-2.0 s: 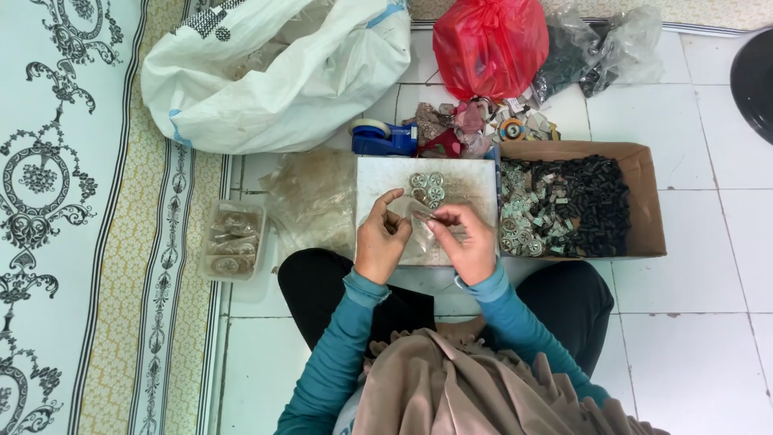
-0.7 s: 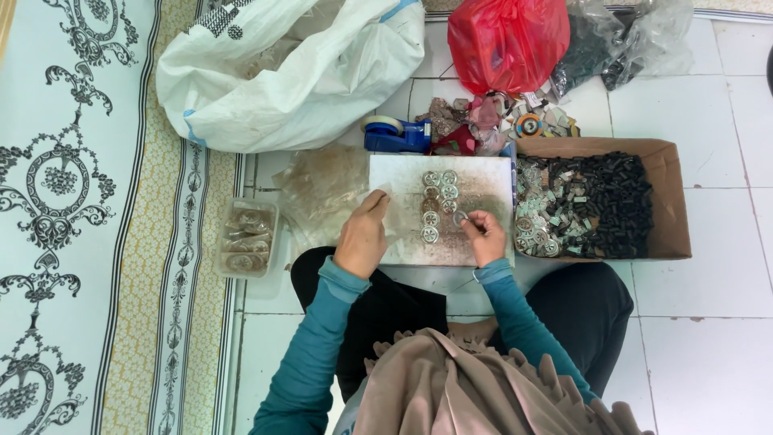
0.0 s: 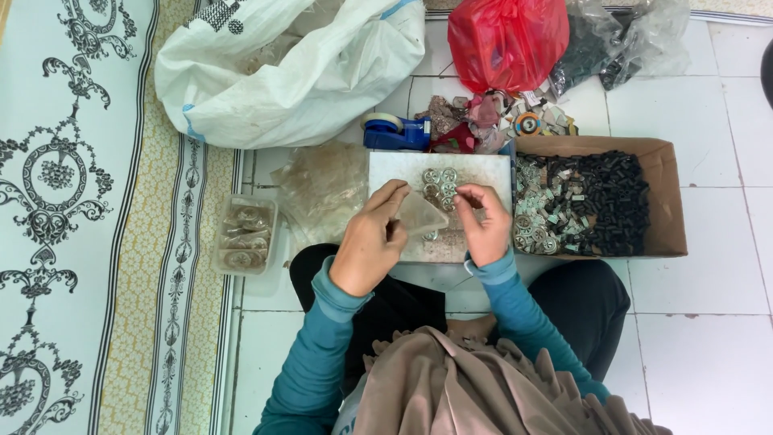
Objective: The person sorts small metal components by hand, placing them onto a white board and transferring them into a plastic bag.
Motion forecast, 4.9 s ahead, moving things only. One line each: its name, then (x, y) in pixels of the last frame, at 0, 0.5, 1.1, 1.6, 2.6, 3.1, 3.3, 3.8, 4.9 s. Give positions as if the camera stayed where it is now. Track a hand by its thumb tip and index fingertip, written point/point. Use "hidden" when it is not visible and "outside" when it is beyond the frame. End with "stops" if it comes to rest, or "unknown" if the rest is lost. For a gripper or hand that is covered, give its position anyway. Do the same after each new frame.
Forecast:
small clear plastic bag: (419, 214) (413, 217) (419, 218) (418, 210) (419, 212) (421, 200) (409, 198) (419, 203) (422, 206)
round metal disc: (430, 233) (433, 234) (440, 214) hidden hidden hidden hidden hidden hidden
left hand: (397, 221)/(408, 185) (391, 228)/(397, 191) (403, 219)/(405, 188) (399, 215)/(402, 180) (402, 218)/(402, 184) (398, 213)/(401, 176) (393, 208)/(392, 178) (400, 214)/(400, 179) (402, 219)/(404, 179)
right hand: (457, 195)/(458, 186) (425, 238)/(443, 230) (445, 213)/(452, 204) (441, 210)/(445, 200) (451, 208)/(457, 202) (468, 192)/(472, 184) (452, 208)/(463, 198) (444, 210)/(458, 202) (448, 178)/(449, 173)

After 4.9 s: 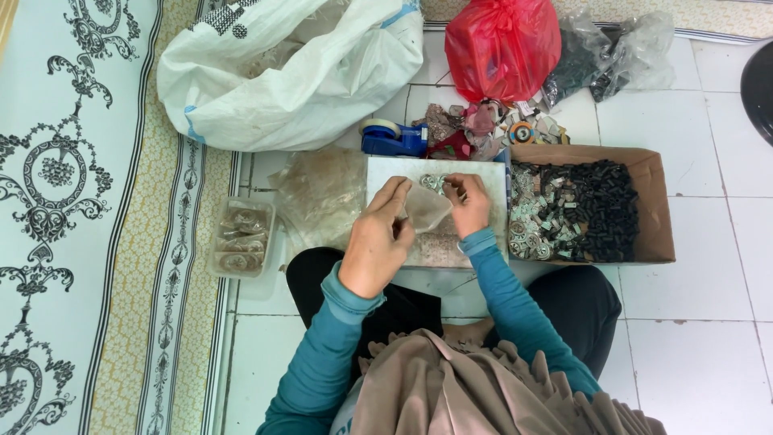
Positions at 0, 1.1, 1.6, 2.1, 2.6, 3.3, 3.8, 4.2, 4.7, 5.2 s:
small clear plastic bag: (425, 208) (408, 207) (419, 208) (422, 210) (421, 207) (422, 207) (415, 206) (410, 209) (413, 206) (414, 201)
round metal disc: (432, 195) (432, 195) (432, 195) (432, 195) (432, 195) (432, 195) (432, 195) (438, 198) (409, 188) hidden
left hand: (405, 221)/(408, 181) (396, 212)/(393, 179) (402, 218)/(402, 175) (407, 217)/(407, 179) (406, 212)/(408, 177) (408, 210)/(408, 175) (401, 209)/(401, 176) (399, 209)/(396, 180) (401, 200)/(398, 170) (404, 203)/(403, 167)
right hand: (448, 183)/(449, 178) (448, 189)/(455, 181) (466, 181)/(468, 174) (447, 201)/(457, 192) (447, 203)/(454, 197) (451, 172)/(454, 165) (426, 196)/(437, 191) (432, 201)/(439, 194) (409, 192)/(419, 180) (439, 173)/(439, 165)

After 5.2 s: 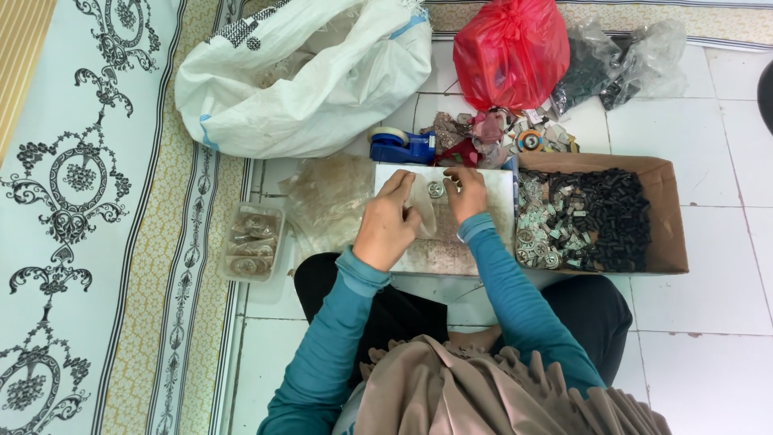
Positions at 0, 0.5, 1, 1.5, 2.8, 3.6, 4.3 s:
small clear plastic bag: (422, 207) (424, 208) (425, 209) (428, 207) (432, 211) (423, 215) (437, 205)
round metal disc: (436, 190) (437, 190) (451, 185) hidden hidden hidden hidden
round metal disc: (453, 189) (453, 189) (453, 189) (453, 189) (468, 186) hidden hidden
left hand: (411, 209)/(410, 173) (411, 211)/(411, 177) (412, 209)/(409, 178) (413, 207)/(411, 176) (419, 209)/(417, 179) (416, 207)/(415, 175) (373, 221)/(380, 202)
right hand: (447, 179)/(447, 172) (434, 192)/(439, 184) (454, 186)/(460, 181) (455, 180)/(456, 172) (466, 188)/(478, 174) (428, 207)/(417, 195) (448, 186)/(446, 182)

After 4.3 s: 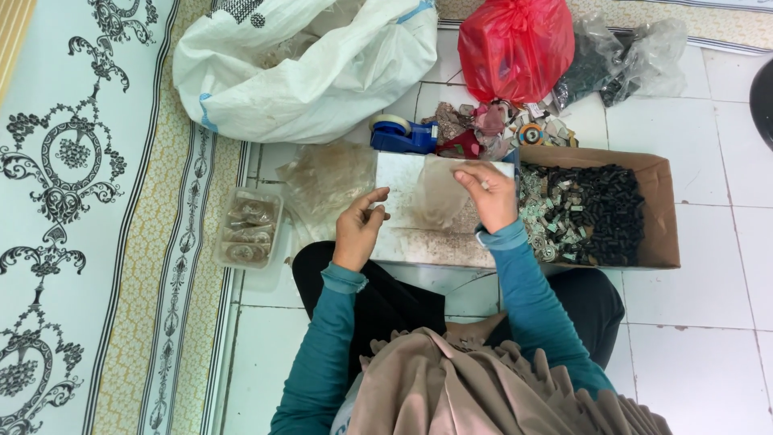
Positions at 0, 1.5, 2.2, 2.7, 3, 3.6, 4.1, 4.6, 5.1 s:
small clear plastic bag: (443, 193) (429, 234) (422, 248) (421, 239) (440, 202) (433, 229) (427, 223) (426, 226) (428, 233)
left hand: (378, 208)/(386, 188) (379, 250)/(384, 241) (416, 263)/(408, 252) (414, 249)/(405, 247) (430, 190)/(428, 177) (401, 230)/(396, 235) (412, 225)/(413, 205) (408, 229)/(412, 214) (413, 237)/(419, 220)
right hand: (455, 174)/(453, 170) (430, 267)/(423, 266) (413, 239)/(419, 216) (427, 229)/(431, 234) (459, 164)/(457, 170) (447, 213)/(449, 202) (440, 214)/(440, 201) (441, 219)/(434, 204) (439, 222)/(438, 211)

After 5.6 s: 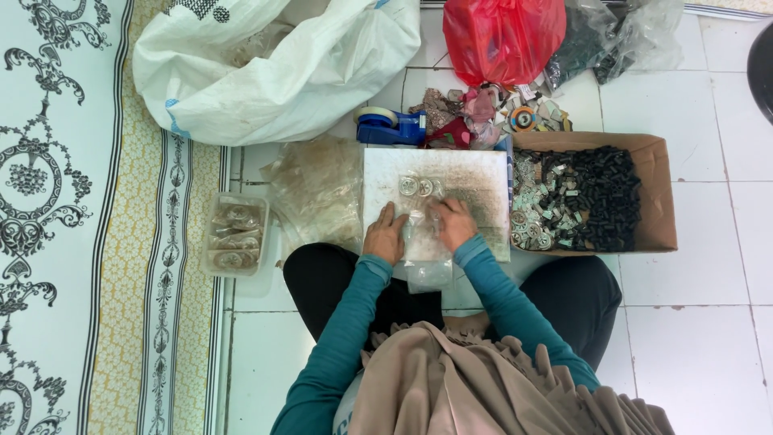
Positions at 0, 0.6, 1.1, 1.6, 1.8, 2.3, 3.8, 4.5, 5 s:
small clear plastic bag: (424, 230) (423, 224) (424, 221) (445, 134) (431, 186) (426, 214) stops
left hand: (401, 237)/(407, 217) (402, 262)/(424, 238) (408, 242)/(430, 233) (417, 126)/(435, 113) (404, 193)/(429, 177) (418, 247)/(425, 238) (417, 225)/(415, 242) (406, 230)/(408, 215) (440, 256)/(431, 219)
right hand: (439, 216)/(429, 203) (444, 266)/(429, 247) (453, 257)/(435, 230) (466, 125)/(460, 117) (462, 186)/(449, 174) (452, 239)/(439, 229) (442, 221)/(447, 219) (440, 225)/(447, 226) (431, 235)/(435, 211)

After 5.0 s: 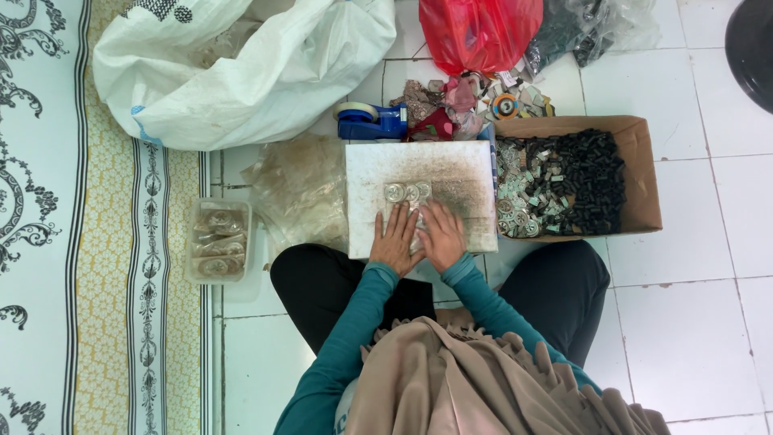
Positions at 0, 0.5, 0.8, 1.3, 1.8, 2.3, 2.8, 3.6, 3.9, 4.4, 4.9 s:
left hand: (428, 249)/(417, 212) (424, 250)/(414, 212) (423, 257)/(405, 217) (412, 258)/(408, 229) (406, 256)/(410, 232) (409, 251)/(412, 235) (408, 242)/(403, 238) (396, 223)/(394, 201) (404, 227)/(412, 213) (416, 241)/(408, 216) (417, 239)/(410, 213)
right hand: (418, 228)/(420, 204) (406, 241)/(416, 208) (406, 242)/(416, 209) (407, 244)/(415, 211) (410, 262)/(412, 230) (415, 256)/(413, 230) (420, 246)/(421, 231) (425, 213)/(427, 198) (423, 212)/(424, 199) (404, 229)/(405, 208) (414, 231)/(418, 207)

